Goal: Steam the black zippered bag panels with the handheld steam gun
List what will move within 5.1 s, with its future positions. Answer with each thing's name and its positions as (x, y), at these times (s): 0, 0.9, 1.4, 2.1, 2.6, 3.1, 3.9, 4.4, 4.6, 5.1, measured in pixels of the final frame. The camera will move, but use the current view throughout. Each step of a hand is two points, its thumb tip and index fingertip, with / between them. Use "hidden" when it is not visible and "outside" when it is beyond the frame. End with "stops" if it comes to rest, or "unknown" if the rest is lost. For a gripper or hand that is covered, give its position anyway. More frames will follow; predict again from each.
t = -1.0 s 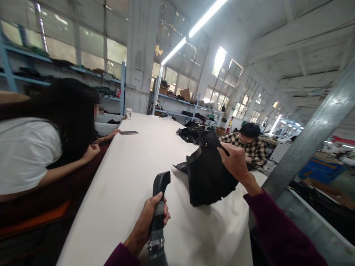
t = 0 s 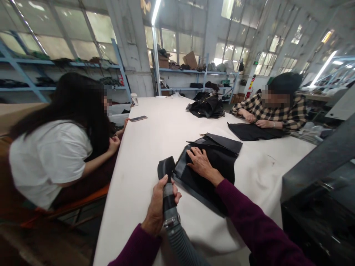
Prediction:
handheld steam gun with gray hose: (168, 192) (173, 192) (179, 196) (176, 190) (177, 186) (174, 182) (172, 184) (169, 187) (168, 187) (168, 193)
black zippered bag panel: (206, 174) (200, 176) (199, 174) (202, 171) (202, 174) (198, 181) (197, 184) (211, 159) (224, 150) (206, 188)
left hand: (168, 175)/(174, 183) (174, 177)/(179, 184) (180, 182)/(185, 189) (178, 179)/(182, 189) (179, 179)/(183, 190) (178, 177)/(180, 185) (173, 176)/(179, 184) unknown
right hand: (189, 163)/(188, 152) (188, 161)/(190, 153) (194, 156)/(194, 150) (214, 150)/(215, 151) (203, 144)/(202, 142) (192, 151)/(187, 152) (195, 153)/(195, 156) (235, 128)/(234, 125) (222, 142)/(221, 133) (218, 192)/(214, 181)

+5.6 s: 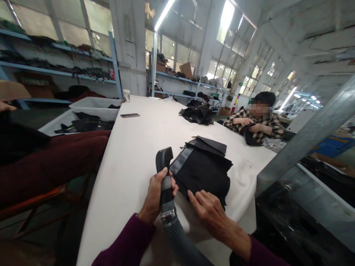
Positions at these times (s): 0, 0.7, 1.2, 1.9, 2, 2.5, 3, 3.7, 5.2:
handheld steam gun with gray hose: (165, 181) (166, 180) (171, 184) (167, 183) (168, 182) (168, 184) (174, 187) (171, 183) (171, 182)
left hand: (167, 170)/(173, 177) (167, 169)/(174, 176) (172, 172)/(177, 180) (168, 170)/(172, 178) (169, 170)/(173, 178) (170, 171)/(173, 179) (174, 174)/(181, 183) (171, 171)/(179, 180) (174, 172)/(178, 181)
right hand: (199, 202)/(190, 192) (182, 192)/(183, 173) (179, 179)/(181, 167) (183, 176)/(184, 174) (183, 175)/(184, 174) (183, 173)/(185, 175) (189, 166)/(189, 169) (188, 169)/(187, 172) (211, 151)/(210, 154)

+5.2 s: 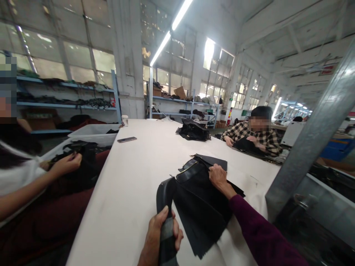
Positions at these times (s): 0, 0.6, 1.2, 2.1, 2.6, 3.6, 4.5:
handheld steam gun with gray hose: (166, 219) (167, 227) (168, 229) (168, 221) (167, 226) (166, 224) (165, 214)
black zippered bag panel: (202, 205) (201, 227) (205, 225) (203, 202) (207, 207) (204, 215) (190, 208)
right hand: (210, 171)/(209, 175) (195, 184)/(189, 184) (201, 181)/(196, 183) (188, 213)/(189, 214) (188, 210)/(188, 212) (186, 210)/(184, 212) (179, 171)/(177, 171)

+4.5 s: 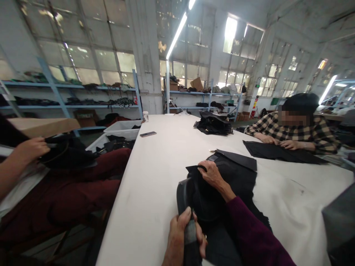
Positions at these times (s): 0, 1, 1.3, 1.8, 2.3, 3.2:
handheld steam gun with gray hose: (188, 219) (187, 216) (186, 217) (186, 218) (187, 216) (181, 222)
black zippered bag panel: (214, 211) (217, 218) (216, 219) (216, 219) (227, 193) (237, 207)
right hand: (200, 168)/(198, 168) (198, 183)/(203, 187) (198, 180)/(199, 185) (200, 184)/(203, 183) (234, 160)/(231, 158) (235, 157)/(226, 155)

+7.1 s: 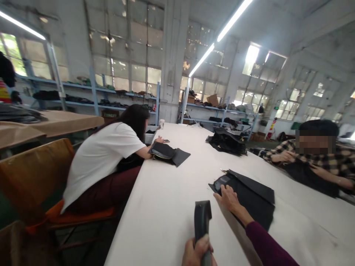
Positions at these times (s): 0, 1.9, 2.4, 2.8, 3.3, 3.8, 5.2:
handheld steam gun with gray hose: (202, 235) hidden hidden hidden (201, 244) (207, 251) (205, 253)
black zippered bag panel: (247, 202) (247, 202) (247, 202) (232, 234) (226, 244) outside outside

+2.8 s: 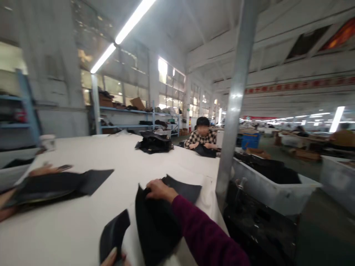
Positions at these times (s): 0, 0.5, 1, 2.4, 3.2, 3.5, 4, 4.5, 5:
handheld steam gun with gray hose: hidden (112, 261) (121, 261) (117, 265) (118, 265) outside outside (114, 261) (119, 261)
black zippered bag panel: (155, 222) (152, 235) (152, 252) (153, 252) (153, 251) (153, 251) (154, 239) (158, 232) (152, 236)
right hand: (146, 199)/(149, 194) (141, 198)/(138, 200) (136, 208)/(133, 213) (135, 208)/(133, 214) (135, 208)/(133, 213) (135, 207)/(134, 212) (149, 183)/(151, 195) (157, 177)/(159, 189) (140, 191)/(151, 200)

